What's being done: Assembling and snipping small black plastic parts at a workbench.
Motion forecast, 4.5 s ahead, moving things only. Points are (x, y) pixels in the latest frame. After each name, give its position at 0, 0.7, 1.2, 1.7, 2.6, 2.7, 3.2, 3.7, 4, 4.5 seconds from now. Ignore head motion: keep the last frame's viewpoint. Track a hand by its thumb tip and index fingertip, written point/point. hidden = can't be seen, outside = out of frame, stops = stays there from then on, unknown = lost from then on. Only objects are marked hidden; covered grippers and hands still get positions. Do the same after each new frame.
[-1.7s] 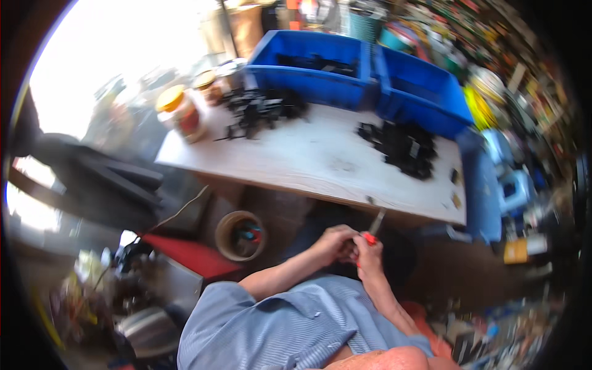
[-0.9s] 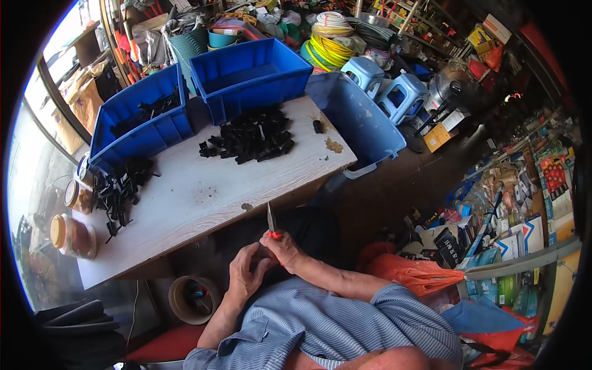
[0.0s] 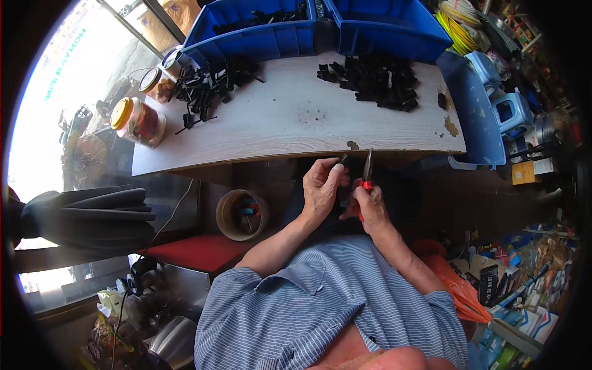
red-handled scissors: (366, 183) (354, 186) (361, 189) (372, 182) (374, 181) (373, 181) (371, 183) (380, 169) (376, 175) (365, 177)
small black plastic part: (344, 161) (349, 152) (358, 153) (329, 71) hidden hidden hidden hidden hidden hidden
small black plastic part: hidden hidden hidden hidden (282, 84) (278, 86) (286, 87) (310, 123) (324, 146) (345, 183)
left hand: (339, 165)/(340, 161) (346, 159)/(345, 154) (358, 160)/(353, 154) (337, 73)/(322, 54) (294, 102)/(290, 88) (290, 102)/(285, 90) (285, 97)/(282, 83) (342, 165)/(348, 150) (354, 187)/(359, 171) (333, 174)/(338, 165)
right hand: (355, 189)/(352, 192) (343, 195)/(340, 185) (344, 183)/(342, 190) (360, 187)/(358, 186) (362, 183)/(359, 187) (361, 183)/(359, 189) (360, 182)/(358, 192) (365, 168)/(363, 171) (362, 177)/(364, 176) (352, 182)/(355, 180)

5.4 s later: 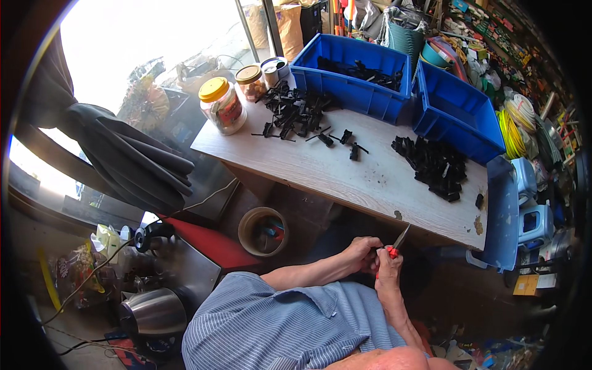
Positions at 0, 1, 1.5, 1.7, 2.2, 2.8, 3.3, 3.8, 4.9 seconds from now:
red-handled scissors: (392, 251) (399, 245) (400, 244) (392, 245) (390, 246) (387, 248) (393, 249) (403, 251) (410, 246)
small black plastic part: (375, 251) (378, 249) (389, 216) (394, 213) (398, 215) (396, 216) (406, 219) hidden hidden
small black plastic part: (346, 136) (346, 136) (346, 136) (346, 136) (346, 136) (346, 136) (346, 136) (346, 136) (392, 240)
left hand: (380, 242)/(379, 248) (374, 257)/(381, 242) (384, 222)/(384, 216) (388, 218)/(388, 213) (393, 221)/(392, 215) (393, 221)/(392, 217) (402, 225)/(399, 218) (383, 142)/(384, 127) (389, 235)/(391, 234)
right hand: (380, 248)/(382, 254) (388, 239)/(386, 244) (389, 241)/(385, 242) (382, 242)/(380, 238) (379, 247)/(378, 240) (376, 244)/(378, 237) (381, 241)/(376, 244) (395, 248)/(391, 248) (399, 243)/(397, 238)

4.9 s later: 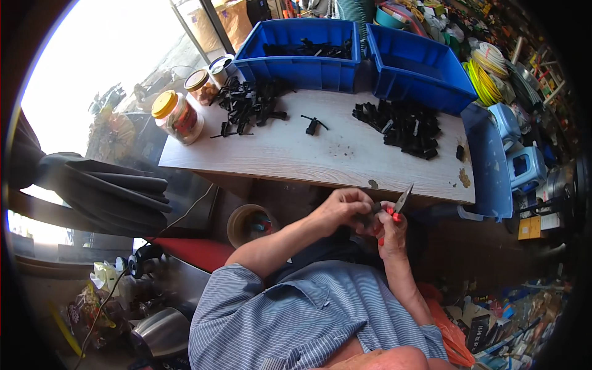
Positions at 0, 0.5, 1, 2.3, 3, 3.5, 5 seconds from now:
red-handled scissors: (394, 214) (388, 219) (387, 216) (387, 211) (387, 208) (371, 215) (368, 215)
small black plastic part: (372, 211) (367, 222) hidden (367, 219) (369, 208) (369, 183) (369, 182)
left hand: (368, 206)/(371, 205) (355, 199)/(368, 210) (369, 215)/(371, 212) (361, 231)/(369, 208) (367, 217)/(363, 206) (363, 186)/(363, 182) (366, 188)/(361, 184)
right hand: (381, 212)/(379, 208) (376, 222)/(376, 214) (376, 221)/(376, 217) (379, 207)/(378, 210) (380, 205)/(377, 209) (362, 209)/(356, 209) (357, 212)/(351, 217)

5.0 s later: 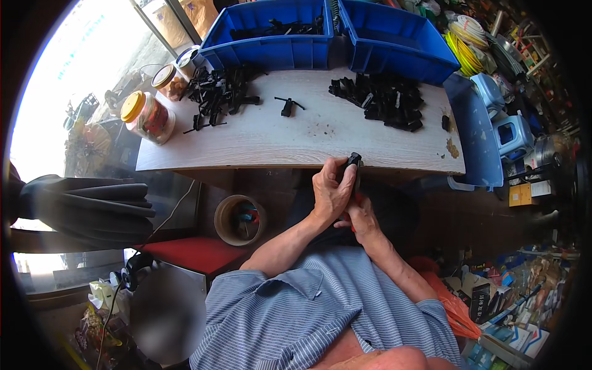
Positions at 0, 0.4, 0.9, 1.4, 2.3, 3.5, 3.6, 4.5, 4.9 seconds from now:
red-handled scissors: (357, 194) (360, 194) (376, 191) (372, 190) (365, 189) (370, 193) (371, 193) (376, 191) (370, 189)
small black plastic part: (288, 108) (288, 108) hidden hidden (330, 161) (349, 203) (350, 204) (352, 197) (348, 202)
left hand: (352, 166)/(347, 163) (359, 165)/(352, 159) (322, 96)/(316, 78) (306, 121)/(305, 113) (338, 158)/(336, 153) (354, 187)/(356, 194) (354, 186)/(355, 195) (347, 198)/(353, 186) (346, 216)/(355, 193)
right hand: (345, 193)/(339, 198) (347, 191)/(342, 197) (366, 192)/(363, 196) (364, 191)/(362, 194) (354, 189)/(350, 194) (359, 194)/(359, 193) (358, 194)/(359, 194) (363, 189)/(363, 191) (359, 189)/(359, 190)

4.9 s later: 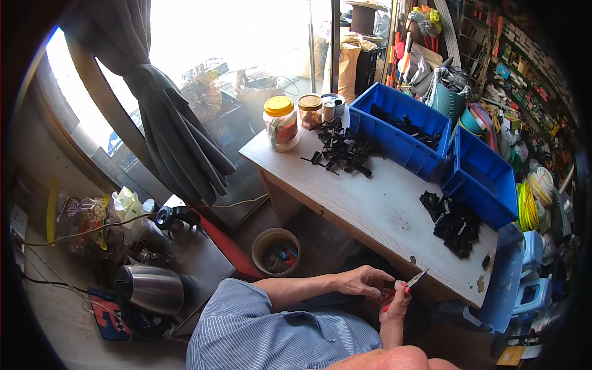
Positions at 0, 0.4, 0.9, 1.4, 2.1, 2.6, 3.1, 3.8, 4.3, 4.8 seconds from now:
red-handled scissors: (406, 287) (403, 290) (401, 284) (391, 288) (390, 290) (388, 292) (390, 294) (404, 295) stops
small black plastic part: (388, 286) (387, 292) (398, 253) (406, 260) (405, 262) (404, 264) (406, 267) hidden hidden hidden
small black plastic part: (364, 172) (364, 172) (364, 172) (364, 172) (364, 172) (364, 172) (364, 172) (364, 172) (388, 190) (392, 233)
left hand: (380, 295)/(395, 283) (382, 298)/(391, 286) (392, 258)/(394, 251) (401, 264)/(402, 257) (401, 267)/(402, 260) (401, 269)/(402, 263) (403, 270)/(404, 263) (389, 186)/(392, 171) (385, 206)/(396, 192) (390, 222)/(393, 215)
right hand: (398, 283)/(397, 283) (398, 285)/(395, 286) (390, 282)/(386, 283) (381, 287)/(382, 282) (379, 288)/(381, 281) (379, 287)/(381, 282) (379, 286)/(374, 287) (397, 292)/(394, 292) stops

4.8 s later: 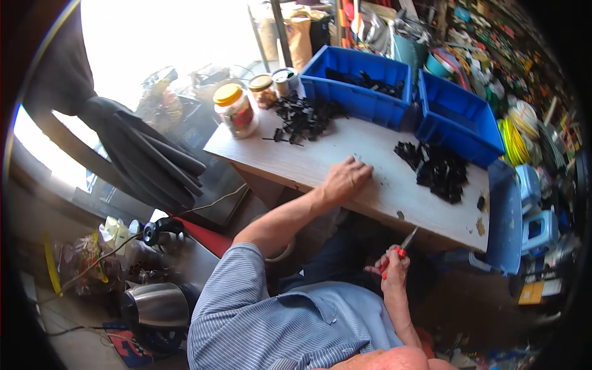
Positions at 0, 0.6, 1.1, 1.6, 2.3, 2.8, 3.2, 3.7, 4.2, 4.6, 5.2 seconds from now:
red-handled scissors: (400, 252) (400, 251) (401, 248) (398, 250) (403, 250) (404, 242) (400, 247) (393, 249) (387, 251) stops
small black plastic part: (371, 191) (386, 247) (383, 246) (382, 254) (385, 252) (382, 246) (384, 246) (394, 219) (396, 222) stops
left hand: (368, 180)/(369, 173) (389, 247)/(384, 248) (377, 226)/(386, 240) (385, 243)/(388, 246) (390, 241)/(389, 247) (376, 258)/(385, 237) (381, 253)/(383, 243) (389, 223)/(389, 218) (393, 226)/(393, 221) stops
right hand: (390, 249)/(387, 252) (389, 252)/(387, 246) (391, 248)/(391, 243) (389, 248)/(388, 248) (393, 246)/(392, 252) (393, 237)/(392, 240) (392, 241)/(388, 247) (382, 248)/(377, 252) (378, 252)/(378, 247) (379, 255)/(377, 247) (377, 250)/(372, 256)

